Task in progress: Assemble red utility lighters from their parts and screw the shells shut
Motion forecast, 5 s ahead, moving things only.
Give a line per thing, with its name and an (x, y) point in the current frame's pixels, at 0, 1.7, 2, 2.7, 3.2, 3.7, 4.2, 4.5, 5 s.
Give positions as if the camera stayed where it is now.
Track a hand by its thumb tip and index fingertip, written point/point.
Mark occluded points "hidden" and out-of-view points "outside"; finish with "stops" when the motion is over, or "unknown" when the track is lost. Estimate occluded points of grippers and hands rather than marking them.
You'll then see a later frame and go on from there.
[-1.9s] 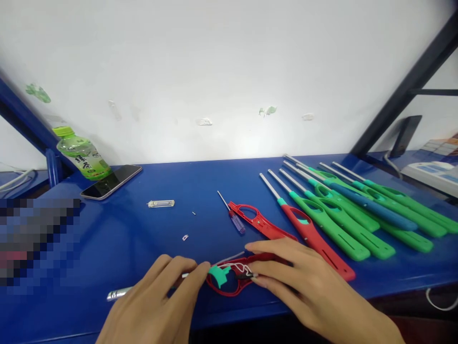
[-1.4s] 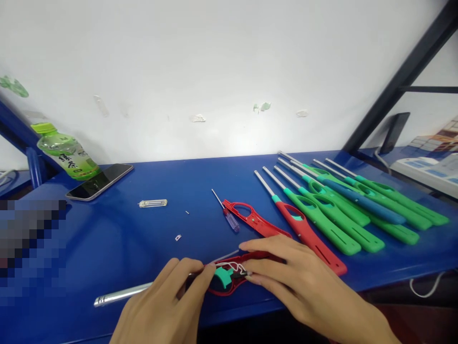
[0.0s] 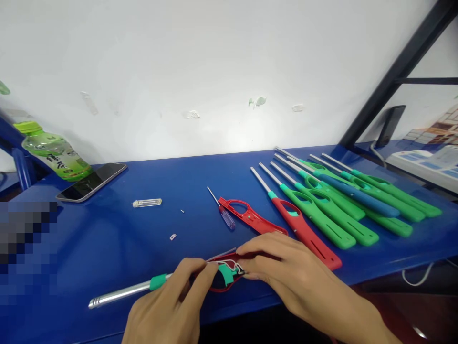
clear gas tank: (147, 203) (147, 203) (147, 203) (147, 203) (147, 203) (147, 203) (146, 205) (147, 206) (239, 263)
right hand: (253, 267)/(235, 274) (247, 276)/(228, 266) (246, 272)/(229, 271) (243, 275)/(228, 268) (247, 269)/(230, 243) (252, 265)/(228, 253) (254, 265)/(231, 259) (254, 268)/(232, 260) (253, 274)/(240, 249)

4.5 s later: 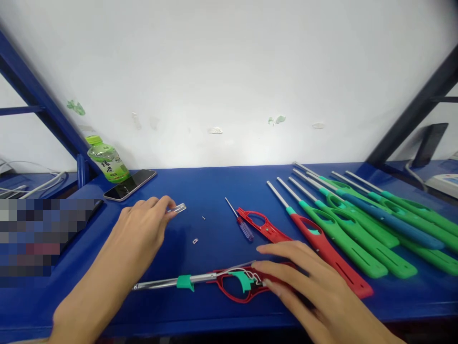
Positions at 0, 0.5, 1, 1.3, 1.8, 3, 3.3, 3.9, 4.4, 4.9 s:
clear gas tank: (175, 209) (262, 270) (279, 241) (271, 248) (272, 248) (270, 252) (270, 250) (274, 253) (276, 257) (276, 258)
small white valve lever: (195, 241) (195, 241) (195, 241) hidden hidden hidden (250, 239) (254, 238) (258, 240) (259, 240)
left hand: (170, 209)/(171, 214) (256, 258)/(276, 249) (200, 218)/(207, 219) (191, 235)/(192, 237) (192, 231)/(194, 240) (232, 242)/(244, 254) (240, 239)/(250, 247) (242, 239)/(248, 245) (247, 238)/(253, 247) (241, 235)/(256, 245)
right hand: (273, 280)/(252, 269) (274, 284)/(262, 258) (285, 254)/(277, 247) (278, 261)/(271, 249) (279, 266)/(272, 249) (280, 262)/(272, 253) (281, 261)/(272, 251) (284, 268)/(274, 246) (284, 276)/(273, 245) (285, 278)/(273, 245)

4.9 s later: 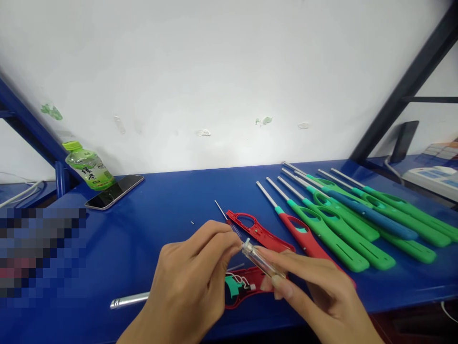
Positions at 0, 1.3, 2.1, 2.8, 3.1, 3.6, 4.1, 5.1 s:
clear gas tank: (263, 262) (276, 240) (269, 256) (267, 257) (266, 259) (242, 307) (239, 310) (236, 310)
small white valve lever: (243, 245) (260, 225) (251, 242) (248, 244) (246, 247) (220, 310) (218, 313) (217, 313)
left hand: (226, 241)/(241, 250) (221, 243)/(231, 254) (218, 262)/(229, 279) (212, 260)/(225, 277) (215, 263)/(225, 278) (217, 262)/(224, 280) (218, 265)/(225, 279) (225, 263)/(230, 276)
right hand: (272, 281)/(259, 249) (285, 258)/(271, 228) (273, 267)/(264, 252) (271, 269)/(262, 256) (269, 270)/(258, 259) (246, 310)/(237, 302) (245, 309)/(235, 303) (243, 309)/(232, 300)

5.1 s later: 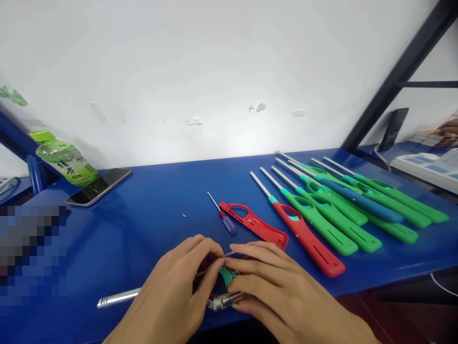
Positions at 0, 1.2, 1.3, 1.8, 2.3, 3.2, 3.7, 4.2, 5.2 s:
clear gas tank: (229, 300) (259, 258) (259, 258) (258, 258) (257, 261) (254, 266) (253, 268) (254, 265) (256, 264)
small white valve lever: (210, 304) (242, 262) (243, 261) (242, 262) (240, 265) (236, 268) (234, 266) (231, 263) (232, 262)
left hand: (217, 255)/(223, 266) (220, 262)/(232, 262) (220, 262)/(232, 263) (219, 265)/(233, 261) (221, 266)/(235, 266) (216, 272)/(233, 273) (212, 274)/(234, 273) (215, 263)/(230, 260) (214, 266)/(229, 261)
right hand: (236, 299)/(225, 290) (272, 257)/(255, 253) (272, 255)/(255, 252) (271, 258)/(256, 256) (270, 261)/(253, 255) (268, 269)/(252, 259) (267, 271)/(252, 262) (257, 275)/(249, 258) (263, 270)/(254, 263)

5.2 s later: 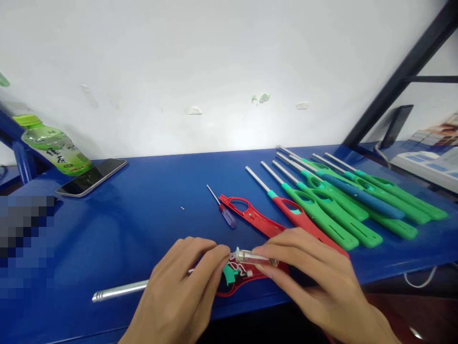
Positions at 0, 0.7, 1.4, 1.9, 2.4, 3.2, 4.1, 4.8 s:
small white valve lever: (233, 256) (236, 259) (234, 259) (237, 254) (236, 256) (236, 259) (235, 260) (243, 258)
left hand: (213, 260)/(229, 255) (214, 262)/(233, 261) (209, 263)/(232, 258) (214, 259)/(231, 251) (217, 260)/(232, 258) (219, 263)/(233, 262) (217, 265)/(233, 263) (207, 264)/(219, 257)
right hand: (265, 264)/(255, 257) (273, 258)/(256, 252) (273, 260)/(253, 258) (273, 253)/(257, 249) (275, 257)/(257, 252) (278, 258)/(256, 259) (281, 260)/(254, 261) (272, 251)/(254, 247)

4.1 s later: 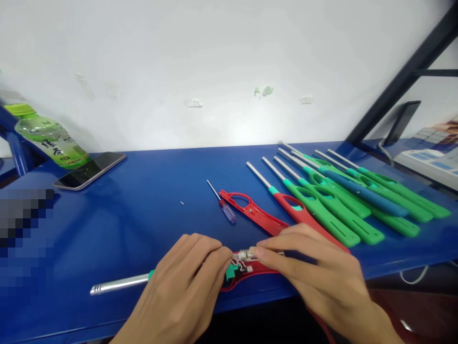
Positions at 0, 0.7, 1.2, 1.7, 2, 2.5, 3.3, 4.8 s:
green plastic trigger: (230, 271) (230, 271) (230, 271) (230, 271) (230, 269) (234, 275) (234, 274) (222, 263)
small white valve lever: (235, 256) (243, 254) (242, 254) (243, 258) (243, 258) (245, 264) (245, 264) hidden
open red lighter body with metal nozzle: (232, 272) (232, 272) (232, 272) (231, 271) (231, 271) (235, 276) (235, 277) (228, 263)
left hand: (217, 261)/(233, 259) (207, 259)/(219, 252) (206, 260)/(218, 260) (207, 268)/(220, 260) (202, 270)/(225, 260) (210, 273)/(226, 260) (216, 287)/(228, 267) (221, 276)/(243, 267)
right hand: (281, 256)/(254, 257) (273, 247)/(255, 243) (275, 247)/(258, 244) (272, 247)/(256, 249) (272, 246)/(257, 250) (271, 247)/(257, 254) (268, 250)/(254, 256) unknown

